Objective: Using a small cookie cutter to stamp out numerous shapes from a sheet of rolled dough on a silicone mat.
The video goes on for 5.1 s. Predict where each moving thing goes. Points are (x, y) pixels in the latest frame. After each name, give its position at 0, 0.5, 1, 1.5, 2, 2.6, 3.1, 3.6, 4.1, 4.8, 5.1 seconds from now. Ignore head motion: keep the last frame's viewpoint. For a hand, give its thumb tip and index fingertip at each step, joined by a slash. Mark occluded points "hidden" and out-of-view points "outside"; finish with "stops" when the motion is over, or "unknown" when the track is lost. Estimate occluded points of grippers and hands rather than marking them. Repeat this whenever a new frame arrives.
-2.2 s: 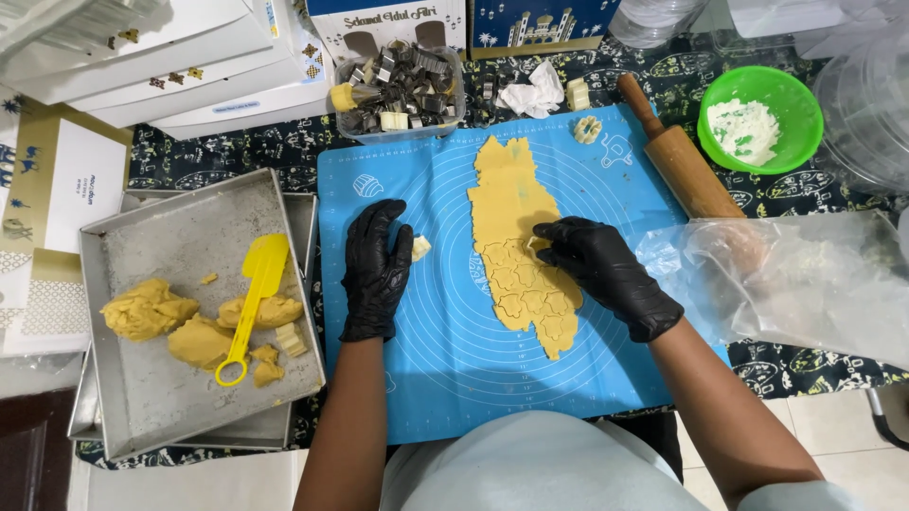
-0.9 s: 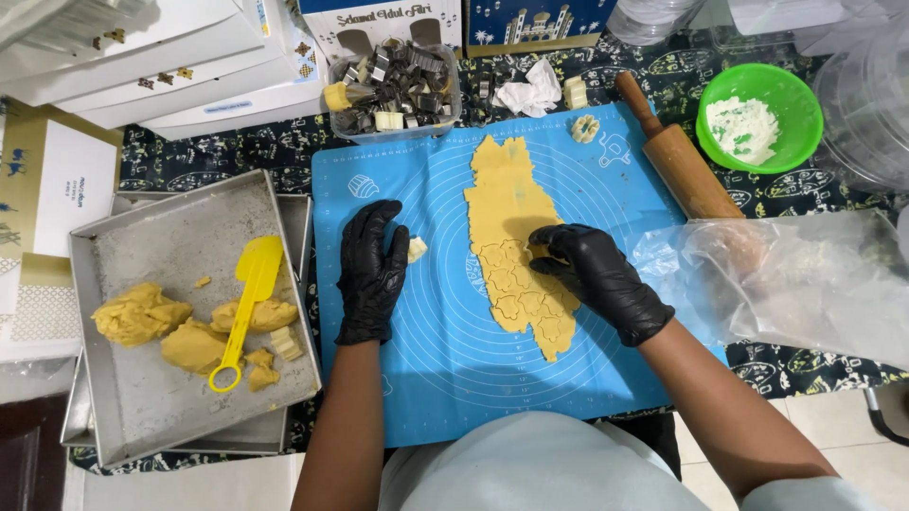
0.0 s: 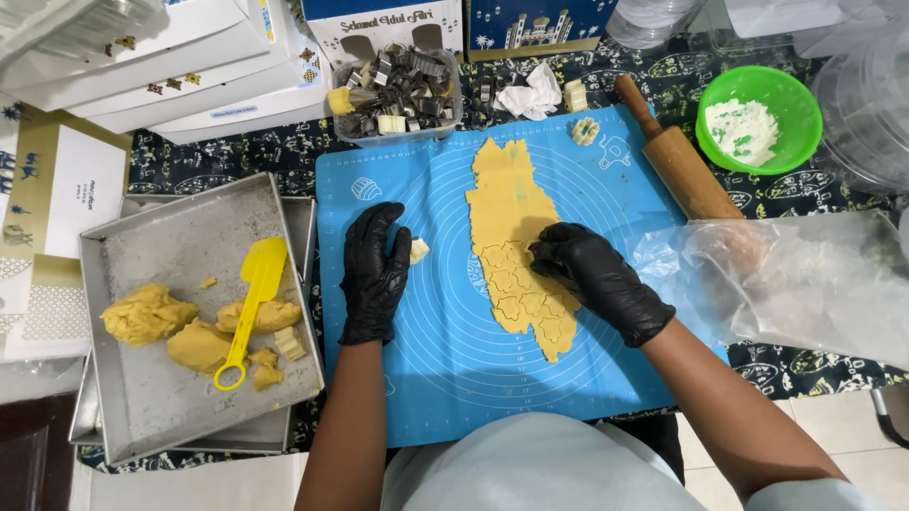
small translucent cookie cutter: (535, 251) (535, 246) (569, 237) (561, 251) (561, 251) (560, 251) (559, 247) (566, 208) (553, 224) stops
right hand: (533, 271)/(536, 254) (529, 265)/(531, 252) (563, 254)/(564, 218) (549, 265)/(553, 235) (549, 264)/(551, 242) (550, 266)/(553, 250) (554, 264)/(554, 257) (560, 226)/(564, 194) (543, 235)/(545, 213) (542, 238)/(540, 213) (543, 239)/(543, 224)

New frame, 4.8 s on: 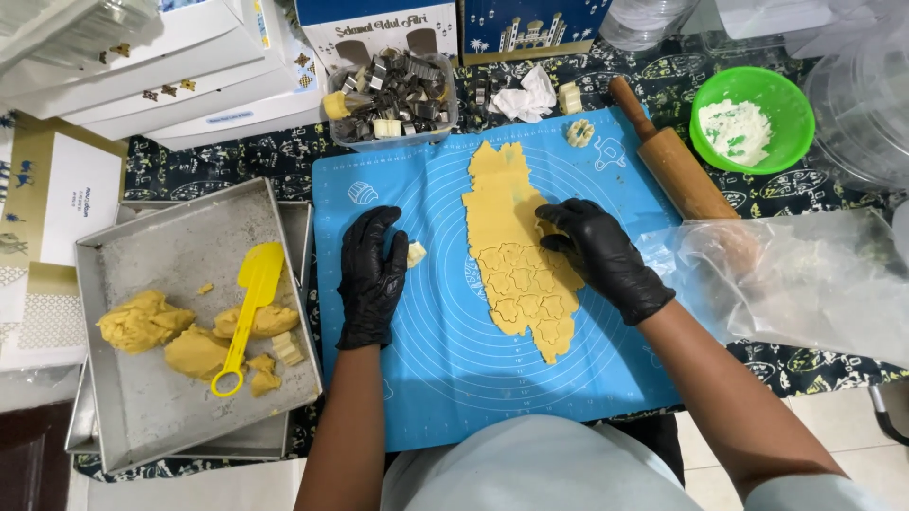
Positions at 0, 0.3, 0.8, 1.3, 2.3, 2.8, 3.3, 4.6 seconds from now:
small translucent cookie cutter: (547, 227) (543, 229) (546, 224) (533, 230) (527, 231) stops
right hand: (539, 240)/(537, 216) (540, 242)/(539, 227) (547, 237)/(548, 233) (521, 240)/(523, 227) (522, 239)/(513, 214) (523, 245)/(515, 217) (521, 244)/(514, 215) (516, 241)/(515, 227)

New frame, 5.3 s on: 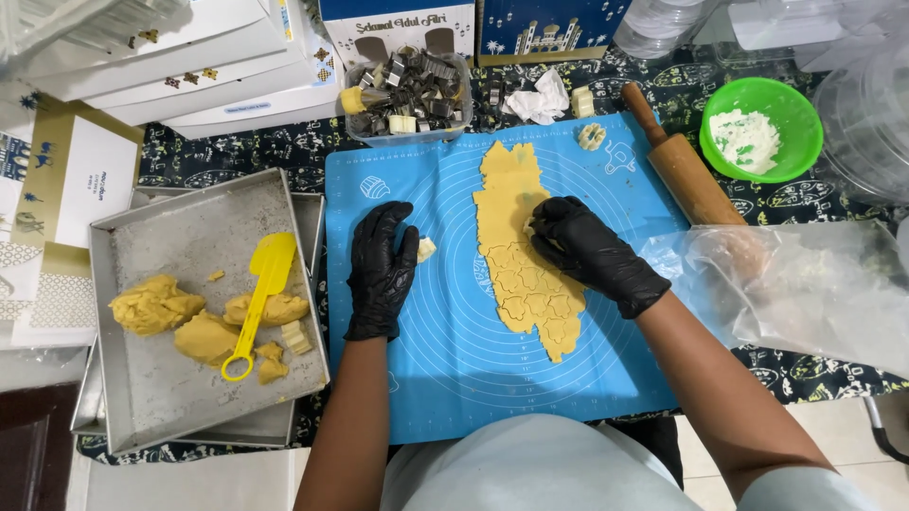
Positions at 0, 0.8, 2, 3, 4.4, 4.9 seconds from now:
small translucent cookie cutter: (533, 227) (520, 221) (509, 227) stops
right hand: (525, 241)/(525, 220) (508, 233)/(511, 214) (508, 224)/(497, 213) (511, 243)/(507, 223) (506, 243)/(507, 234) (499, 237)/(504, 229)

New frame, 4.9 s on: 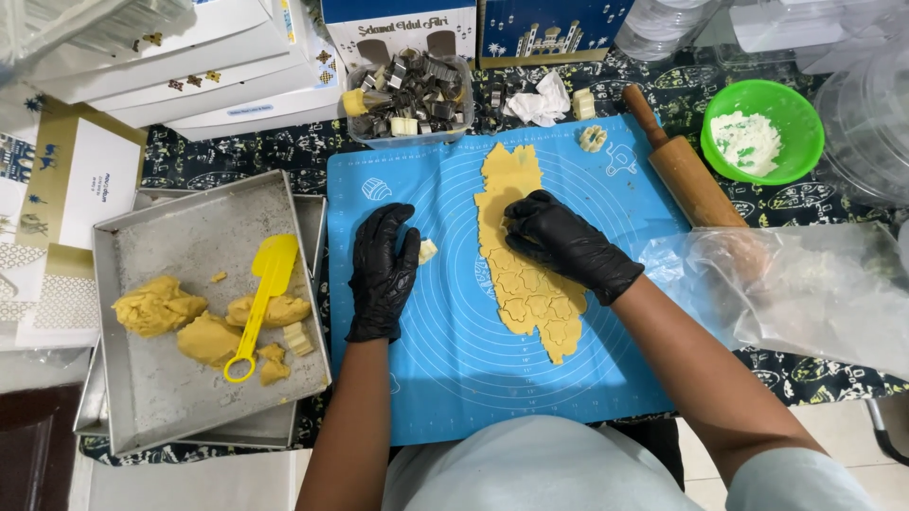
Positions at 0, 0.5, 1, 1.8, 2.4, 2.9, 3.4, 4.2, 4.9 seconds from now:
small translucent cookie cutter: (508, 229) (509, 225) (510, 222) (489, 232) (490, 232) (491, 231) (492, 227) (488, 236) (488, 238)
right hand: (501, 238)/(506, 230) (505, 242)/(508, 235) (506, 231)/(509, 230) (481, 243)/(477, 213) (483, 252)/(482, 222) (503, 215)/(497, 210) (494, 238)/(488, 220) (475, 243)/(472, 223) (488, 257)/(488, 241)

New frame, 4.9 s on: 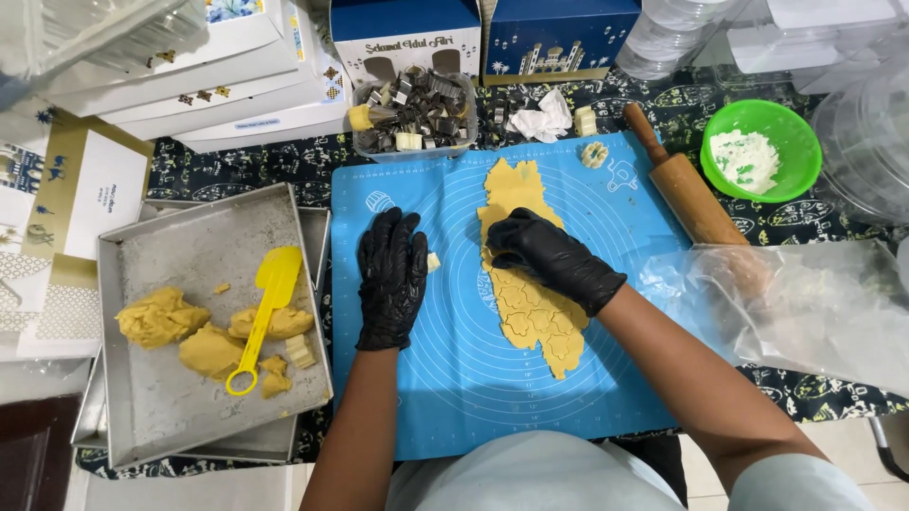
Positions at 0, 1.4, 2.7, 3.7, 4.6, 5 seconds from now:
small translucent cookie cutter: (490, 253) (547, 190) (553, 202) hidden hidden (375, 304)
small cream cookie cutter: (432, 263) (432, 263) (432, 263) hidden hidden (458, 210)
left hand: (425, 240)/(417, 216) (384, 192)/(363, 168) (335, 191)/(311, 158) (351, 440)/(316, 412) (337, 440)/(325, 434) (409, 348)/(392, 321)
right hand: (489, 271)/(490, 255) (543, 199)/(550, 198) (549, 206)/(559, 198) (317, 266)/(327, 277) (319, 261)/(333, 266) (459, 187)/(451, 155)

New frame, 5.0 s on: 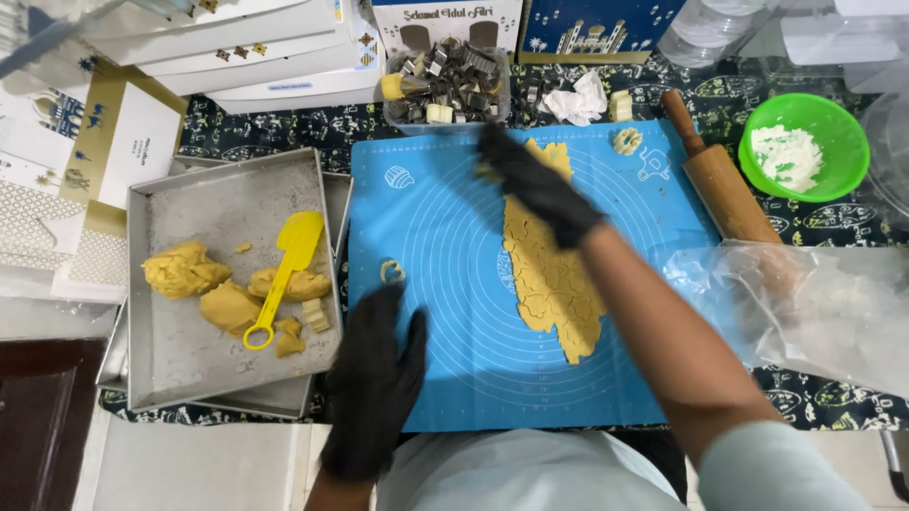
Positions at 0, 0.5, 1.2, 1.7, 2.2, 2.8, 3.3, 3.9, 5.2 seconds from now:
small cream cookie cutter: (486, 170) (587, 160) (586, 155) (594, 158) (585, 191) (578, 187) (576, 193) stops
left hand: (423, 312)/(408, 285) (465, 180)/(451, 150) (463, 184)/(453, 148) (466, 183)/(458, 146) stops
right hand: (484, 158)/(478, 128) (583, 171)/(596, 146) (584, 174)/(593, 148) (587, 171)/(595, 147) (568, 212)/(571, 182) (576, 205)/(573, 188) (568, 223)/(569, 189) (572, 214)/(573, 183) (564, 226)/(564, 202)

